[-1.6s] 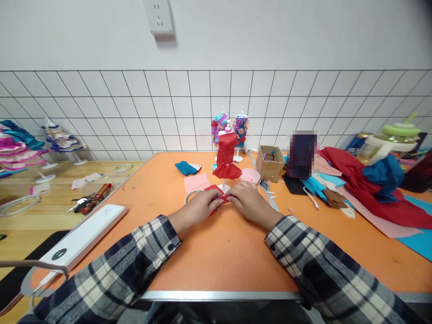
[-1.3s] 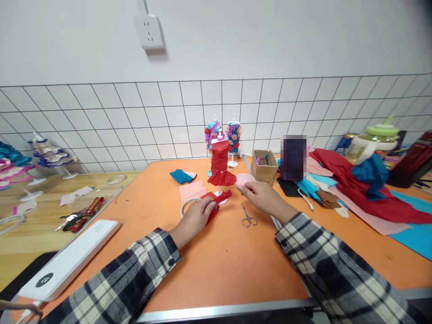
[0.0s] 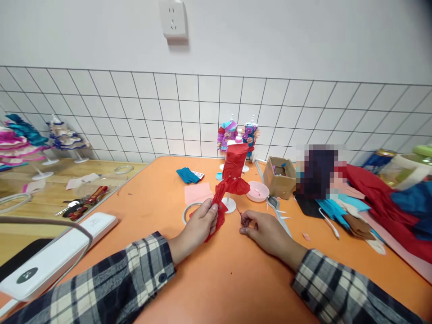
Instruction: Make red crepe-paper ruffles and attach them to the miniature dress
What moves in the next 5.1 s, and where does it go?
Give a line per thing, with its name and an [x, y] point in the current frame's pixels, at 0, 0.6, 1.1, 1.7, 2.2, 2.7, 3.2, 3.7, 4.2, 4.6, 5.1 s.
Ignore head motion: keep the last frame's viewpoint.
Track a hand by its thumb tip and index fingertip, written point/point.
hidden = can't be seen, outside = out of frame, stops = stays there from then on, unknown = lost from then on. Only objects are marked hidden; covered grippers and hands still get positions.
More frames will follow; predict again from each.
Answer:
red crepe-paper strip: [219, 193] [236, 210] [242, 217] [239, 217] [233, 221] [238, 227] [238, 227] [240, 235] [225, 233] [205, 239] [207, 238]
small metal scissors: [243, 219] [243, 239] [243, 241] [243, 243] [242, 243] [248, 226] [261, 219] [261, 220] stops
small red crepe-paper offcut: hidden hidden hidden hidden hidden [225, 221] [193, 208] [199, 211] hidden hidden hidden
left hand: [221, 205]/[217, 213] [231, 220]/[227, 231] [232, 226]/[227, 233] [235, 226]/[227, 235] [235, 231]/[230, 239] [226, 213]/[225, 221] [208, 211]/[191, 216] [216, 216]/[206, 223] [222, 229]/[222, 231] [207, 233]/[191, 239] [205, 243]/[196, 257]
right hand: [244, 230]/[242, 227] [237, 252]/[244, 251] [236, 253]/[243, 253] [235, 250]/[237, 253] [234, 252]/[237, 257] [244, 231]/[238, 235] [260, 230]/[259, 214] [243, 225]/[242, 225] [238, 215]/[239, 216] [225, 216]/[223, 216] [227, 220]/[224, 220]

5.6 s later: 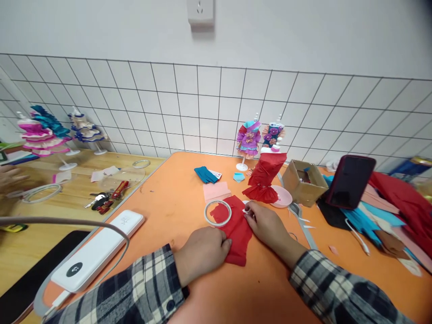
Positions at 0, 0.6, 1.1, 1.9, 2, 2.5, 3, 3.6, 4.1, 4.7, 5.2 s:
red crepe-paper strip: [238, 238] [238, 236] [238, 240] [245, 251] [247, 253] [257, 246] [283, 241] [293, 248] [283, 230] [301, 283] [268, 267]
small metal scissors: [289, 231] [289, 231] [289, 231] [289, 231] [289, 231] [289, 231] [289, 231] [289, 231] [289, 231] [289, 231] [279, 220]
small red crepe-paper offcut: hidden hidden hidden hidden hidden hidden hidden [244, 254] [234, 233] [224, 213] [224, 213]
left hand: [228, 241]/[222, 251] [226, 240]/[222, 250] [225, 242]/[221, 250] [235, 244]/[229, 247] [235, 246]/[235, 249] [243, 241]/[244, 244] [258, 241]/[252, 245] [266, 241]/[260, 240] unknown
right hand: [248, 214]/[245, 214] [245, 216]/[243, 219] [241, 225]/[234, 220] [241, 236]/[238, 240] [245, 234]/[239, 236] [252, 240]/[249, 239] [273, 228]/[271, 227] [287, 230]/[281, 228] [300, 217]/[295, 213] [272, 256]/[271, 251] [278, 225]/[277, 226]

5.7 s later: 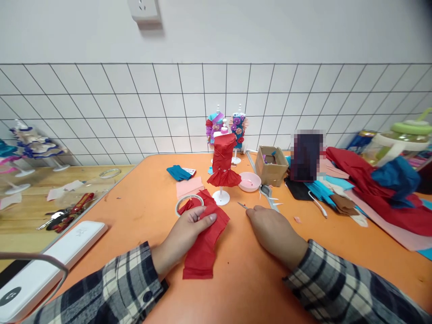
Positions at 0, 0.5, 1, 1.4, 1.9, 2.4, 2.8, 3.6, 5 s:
red crepe-paper strip: [205, 242] [206, 245] [207, 248] [207, 244] [206, 244] [207, 245] [208, 249] [210, 253] [210, 255]
small metal scissors: [245, 207] [249, 211] [242, 217] [247, 242] [243, 242] [242, 243] [240, 244] stops
left hand: [219, 216]/[219, 216] [221, 222]/[218, 220] [217, 218]/[215, 215] [216, 217]/[214, 213] [216, 216]/[213, 212] [219, 218]/[216, 215] [224, 230]/[222, 223] [224, 237]/[222, 243] [226, 235]/[221, 244]
right hand: [256, 219]/[252, 221] [259, 217]/[258, 221] [244, 227]/[241, 220] [260, 260]/[248, 252] [256, 257]/[245, 257] [249, 256]/[243, 253] [248, 261]/[240, 254] [250, 262]/[240, 259] [247, 259]/[241, 258]

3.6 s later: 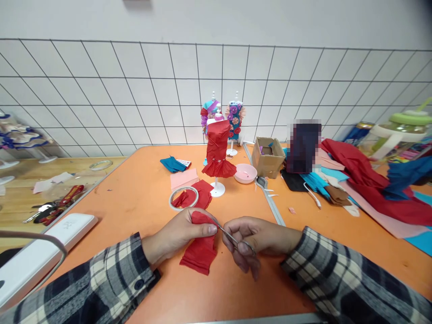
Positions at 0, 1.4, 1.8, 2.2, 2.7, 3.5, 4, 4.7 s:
left hand: [217, 229]/[215, 234] [218, 226]/[214, 235] [218, 229]/[215, 234] [215, 227]/[217, 223] [217, 228]/[217, 235] [208, 219]/[217, 212] [216, 225]/[217, 233] [216, 230]/[220, 232]
right hand: [241, 253]/[233, 250] [239, 250]/[234, 248] [240, 253]/[234, 251] [235, 255]/[235, 250] [238, 253]/[233, 256] [230, 243]/[225, 248] [237, 249]/[225, 257] [238, 258]/[233, 260]

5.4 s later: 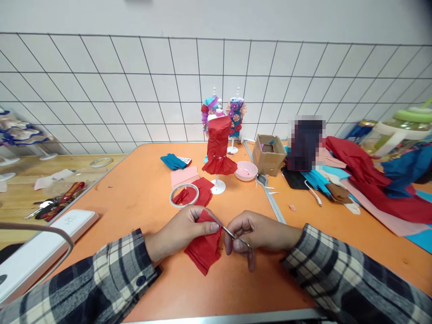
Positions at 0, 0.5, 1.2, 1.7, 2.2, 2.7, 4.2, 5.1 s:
red crepe-paper strip: [205, 245] [204, 238] [207, 244] [207, 246] [205, 248] [206, 252] stops
left hand: [219, 227]/[217, 232] [215, 218]/[215, 226] [218, 223]/[219, 232] [218, 224]/[221, 230] [218, 217]/[219, 223] [217, 223]/[215, 232] [222, 227]/[220, 233] [220, 228]/[218, 233]

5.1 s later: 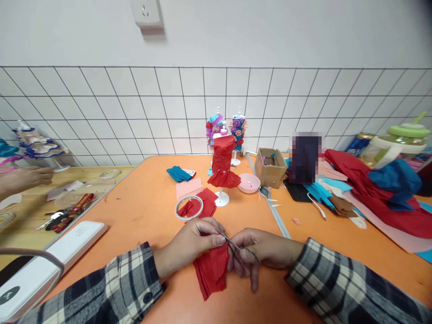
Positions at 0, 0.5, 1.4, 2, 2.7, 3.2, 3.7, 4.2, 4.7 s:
red crepe-paper strip: [212, 267] [212, 268] [209, 256] [214, 257] [232, 238] [230, 238] [219, 242] [221, 240] [224, 245]
small metal scissors: [236, 247] [235, 250] [245, 222] [234, 216] stops
left hand: [226, 241]/[223, 247] [228, 244]/[224, 250] [220, 222]/[219, 226] [224, 224]/[226, 228] [234, 243]/[232, 238] [232, 241]/[233, 225] [214, 227]/[222, 221] [215, 226]/[222, 227] [216, 227]/[222, 225]
right hand: [241, 259]/[231, 270] [240, 261]/[234, 273] [249, 231]/[245, 214] [225, 236]/[226, 231] [243, 212]/[244, 212] [243, 211]/[244, 211] [235, 276]/[216, 270] [233, 223]/[228, 225] [229, 228]/[230, 229]

